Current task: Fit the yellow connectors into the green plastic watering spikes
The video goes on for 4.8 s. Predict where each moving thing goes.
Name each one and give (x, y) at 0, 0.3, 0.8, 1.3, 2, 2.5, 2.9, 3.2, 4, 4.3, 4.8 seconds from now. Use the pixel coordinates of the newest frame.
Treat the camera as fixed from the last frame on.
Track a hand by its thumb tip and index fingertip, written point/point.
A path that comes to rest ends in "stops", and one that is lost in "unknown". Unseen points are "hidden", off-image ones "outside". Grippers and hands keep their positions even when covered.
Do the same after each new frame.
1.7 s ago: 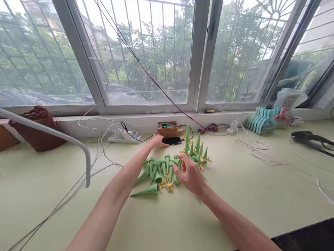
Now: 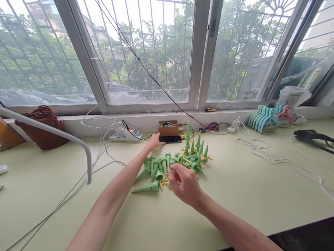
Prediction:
right hand: (172, 172)/(170, 175) (169, 174)/(169, 180) (173, 166)/(173, 170) (183, 153)/(184, 154) (187, 151)/(188, 159) (178, 159)/(187, 166) (177, 159)/(186, 166) (178, 159)/(186, 166) (177, 160)/(181, 164) (185, 149)/(187, 156) (179, 152)/(182, 159)

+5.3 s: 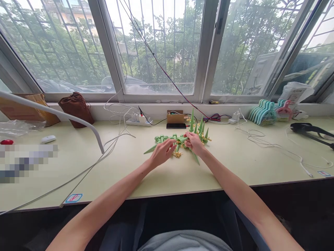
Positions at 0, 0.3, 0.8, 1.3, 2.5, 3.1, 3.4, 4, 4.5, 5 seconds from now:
yellow connector: hidden hidden hidden hidden hidden (174, 153) (174, 153) (173, 145) stops
left hand: (175, 146)/(176, 145) (176, 147)/(177, 145) (174, 144)/(174, 144) (175, 146)/(174, 148) (175, 155)/(174, 151) (171, 154)/(171, 151) (172, 153)/(169, 151) (172, 138)/(167, 140) (174, 141)/(175, 141) (173, 141)/(174, 141)
right hand: (184, 129)/(186, 136) (182, 130)/(185, 137) (189, 127)/(190, 134) (184, 135)/(185, 139) (178, 147)/(178, 149) (176, 155)/(179, 156) (176, 154)/(179, 155) (173, 145)/(176, 147) stops

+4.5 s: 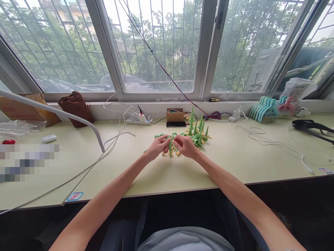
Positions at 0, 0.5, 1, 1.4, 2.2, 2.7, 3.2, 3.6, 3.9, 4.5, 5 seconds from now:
left hand: (173, 139)/(174, 139) (172, 139)/(174, 139) (172, 140)/(172, 137) (172, 140)/(172, 138) (173, 142)/(173, 140) (173, 141)/(173, 140) (177, 143)/(174, 139) (174, 139)/(171, 140) (174, 139)/(170, 143) (172, 138)/(168, 146) (171, 139)/(168, 147)

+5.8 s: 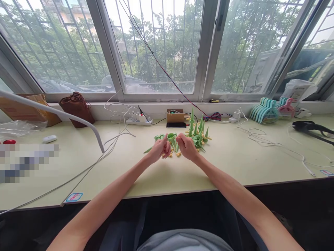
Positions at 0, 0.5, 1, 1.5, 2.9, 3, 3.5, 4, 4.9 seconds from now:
green plastic watering spike: (172, 141) (171, 140) (173, 143) (172, 139) (174, 142) (175, 143) (176, 148) (172, 143) (172, 143)
left hand: (168, 134)/(166, 151) (167, 132)/(173, 153) (171, 139)/(174, 150) (175, 143)/(176, 144) (173, 137)/(175, 151) (174, 138)/(175, 152) (177, 146)/(176, 149) (177, 147)/(176, 141) (173, 140)/(172, 147)

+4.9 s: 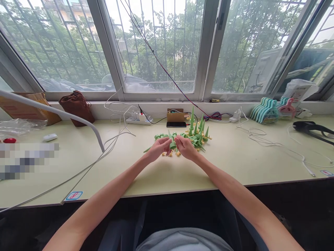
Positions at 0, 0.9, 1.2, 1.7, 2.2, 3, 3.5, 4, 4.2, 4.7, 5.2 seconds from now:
left hand: (173, 140)/(172, 146) (176, 141)/(172, 136) (171, 136)/(172, 146) (175, 142)/(173, 149) (178, 145)/(173, 143) (170, 135)/(175, 148) (170, 138)/(171, 143) (174, 143)/(175, 142) (175, 143)/(175, 143) (176, 144)/(175, 141) (173, 139)/(172, 146)

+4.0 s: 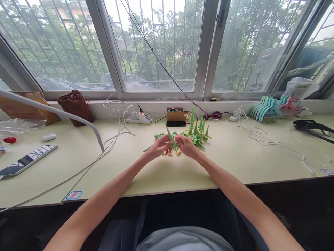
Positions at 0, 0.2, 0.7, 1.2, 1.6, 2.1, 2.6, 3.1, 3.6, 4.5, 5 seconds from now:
green plastic watering spike: (170, 136) (173, 137) (173, 139) (173, 138) (172, 140) (175, 144) (173, 140) stops
left hand: (174, 142)/(175, 142) (175, 142)/(175, 142) (176, 143)/(175, 140) (173, 138)/(172, 145) (173, 137)/(174, 147) (174, 141)/(171, 148) (176, 146)/(173, 142) (177, 144)/(173, 141) (174, 140)/(172, 146) (171, 136)/(173, 147) (173, 141)/(171, 147)

